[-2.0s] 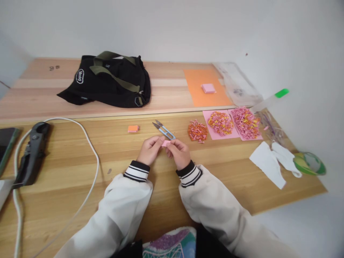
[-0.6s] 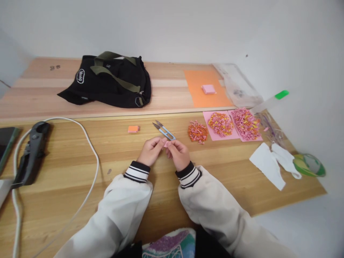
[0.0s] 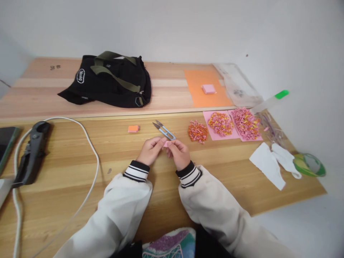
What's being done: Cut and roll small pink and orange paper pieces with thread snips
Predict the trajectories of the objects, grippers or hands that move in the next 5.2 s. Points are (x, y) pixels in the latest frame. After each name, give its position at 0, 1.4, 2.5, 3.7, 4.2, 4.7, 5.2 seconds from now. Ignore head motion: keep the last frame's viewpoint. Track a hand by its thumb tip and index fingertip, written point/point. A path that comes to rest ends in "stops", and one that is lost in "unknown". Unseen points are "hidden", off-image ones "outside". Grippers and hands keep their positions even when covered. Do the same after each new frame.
left hand: (167, 138)/(162, 150) (168, 140)/(162, 150) (168, 140)/(164, 148) (167, 138)/(163, 149) (166, 137)/(162, 149) (168, 140)/(164, 149) (169, 140)/(169, 139)
right hand: (168, 142)/(168, 148) (168, 142)/(168, 148) (169, 141)/(169, 147) (168, 142)/(168, 148) (168, 143)/(168, 149) (168, 142)/(169, 147) (171, 139)/(170, 141)

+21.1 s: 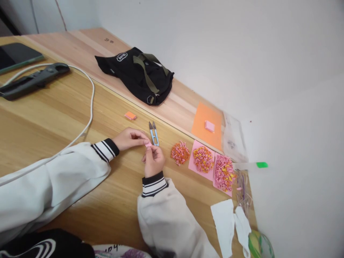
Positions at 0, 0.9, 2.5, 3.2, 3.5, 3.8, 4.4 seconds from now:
small pink paper piece: (148, 145) (147, 145) (148, 144) (148, 158) stops
left hand: (150, 143)/(150, 144) (149, 144)/(148, 145) (151, 147)/(148, 145) (151, 159)/(145, 158) (149, 162)/(148, 159) (149, 158)/(148, 162) (149, 158)/(145, 160)
right hand: (149, 146)/(148, 149) (148, 146)/(147, 148) (168, 169)/(169, 159) (150, 158)/(146, 159) (149, 158)/(146, 160) stops

